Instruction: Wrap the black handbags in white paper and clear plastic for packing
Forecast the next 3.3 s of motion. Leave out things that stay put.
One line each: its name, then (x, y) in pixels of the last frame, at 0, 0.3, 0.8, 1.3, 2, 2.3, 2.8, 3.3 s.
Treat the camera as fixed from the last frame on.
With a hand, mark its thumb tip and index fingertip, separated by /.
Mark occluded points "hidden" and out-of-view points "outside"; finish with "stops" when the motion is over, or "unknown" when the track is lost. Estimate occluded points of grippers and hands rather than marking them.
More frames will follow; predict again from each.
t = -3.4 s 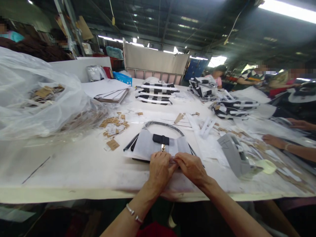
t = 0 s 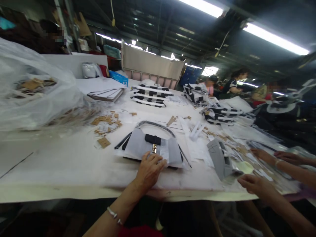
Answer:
left hand: (161, 164)/(168, 161) (161, 166)/(167, 161) (162, 169)/(169, 161) (162, 167)/(168, 161) (163, 171)/(167, 166) (145, 156)/(151, 148) (135, 156)/(142, 151) (132, 159)/(139, 157)
right hand: (236, 178)/(242, 181) (179, 162)/(180, 164) (166, 157)/(166, 156) (161, 153)/(161, 148) (162, 151)/(158, 146) (161, 149)/(158, 143) (147, 157)/(146, 143) (146, 157)/(139, 151)

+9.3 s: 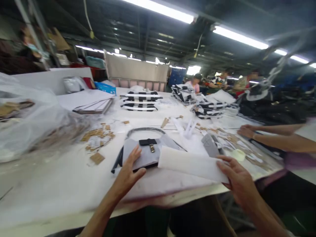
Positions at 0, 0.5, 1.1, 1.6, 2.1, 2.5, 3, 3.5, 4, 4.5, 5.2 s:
folded white padding sheet: (193, 164) (148, 155) (143, 149) (145, 153) (140, 144) (140, 146) (142, 153) (144, 154) (147, 154) (157, 152) (157, 154)
left hand: (143, 167)/(138, 148) (137, 167)/(134, 151) (128, 150)/(126, 144) (156, 152)/(158, 146) (147, 140)/(147, 135) (148, 144)/(150, 139) (151, 155)/(152, 154) (154, 156)/(157, 154) (158, 155)/(158, 153) (159, 159)/(157, 150) (164, 166)/(155, 153)
right hand: (216, 160)/(216, 158) (164, 137)/(167, 139) (159, 147)/(157, 145) (163, 144)/(163, 141) (159, 143)/(164, 140) (159, 146)/(160, 140) (163, 145)/(163, 141) (165, 146)/(163, 139) (165, 149)/(163, 142) (167, 147)/(166, 142) (166, 144)/(169, 149)

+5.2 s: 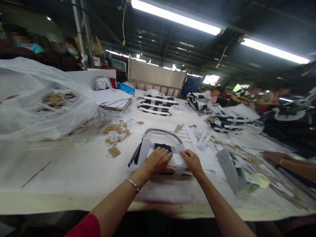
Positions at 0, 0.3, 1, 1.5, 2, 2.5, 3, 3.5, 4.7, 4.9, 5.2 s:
left hand: (177, 173)/(168, 158) (176, 173)/(168, 159) (162, 168)/(157, 156) (160, 170)/(159, 162) (152, 167)/(159, 163) (151, 168)/(157, 164) (152, 163)/(157, 163) (148, 164)/(156, 163) (148, 160)/(151, 152) (149, 156)/(151, 150) (147, 153)/(149, 146)
right hand: (181, 151)/(182, 157) (179, 150)/(178, 149) (161, 161)/(159, 154) (159, 164)/(157, 156) (161, 168)/(158, 161) (160, 168)/(158, 162) (157, 166)/(157, 161) (153, 175)/(158, 161) (161, 160)/(161, 153) (159, 159)/(160, 156) (163, 154)/(161, 155)

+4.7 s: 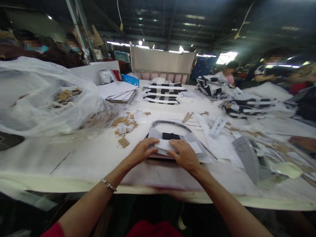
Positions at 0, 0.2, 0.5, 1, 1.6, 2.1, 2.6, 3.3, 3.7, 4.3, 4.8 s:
left hand: (156, 149)/(159, 142) (156, 146)/(158, 140) (155, 142)/(156, 136) (152, 141)/(153, 140) (156, 157)/(161, 150) (155, 152)/(163, 146) (154, 152)/(162, 147) (154, 151)/(163, 148) (150, 152)/(160, 148) (149, 152)/(158, 144) (149, 152)/(157, 144)
right hand: (169, 150)/(169, 142) (167, 148)/(168, 145) (171, 144)/(169, 144) (164, 156)/(163, 147) (165, 156)/(162, 148) (165, 150)/(162, 142) (179, 141)/(181, 133) (182, 146)/(182, 142) (227, 143)/(221, 140) (228, 139)/(228, 141) (221, 146)/(218, 144)

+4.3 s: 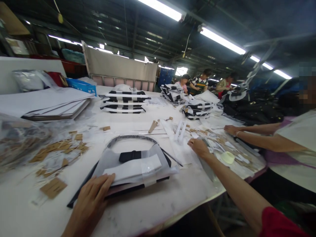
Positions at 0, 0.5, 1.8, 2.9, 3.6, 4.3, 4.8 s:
black handbag with gold clasp in white paper: (129, 167) (129, 167) (130, 162) (130, 161) (127, 171) stops
folded white padding sheet: (132, 169) (132, 169) (129, 161) (127, 156) (128, 174) stops
translucent wrapping strip: (148, 167) (148, 167) (150, 154) (134, 159) (141, 173) stops
translucent wrapping strip: hidden (181, 149) (181, 156) (122, 226) (114, 228) (130, 210) (122, 149)
left hand: (101, 192)/(113, 177) (100, 192)/(113, 177) (98, 190)/(103, 173) (97, 191)/(99, 172) (106, 192)/(117, 180) (110, 192)/(119, 180) (110, 192)/(118, 179)
right hand: (190, 144)/(190, 145) (185, 153)/(183, 151) (180, 152)/(184, 155) (113, 200)/(113, 183) (137, 173)/(131, 172) (129, 150)/(130, 148) (119, 137)/(119, 139)

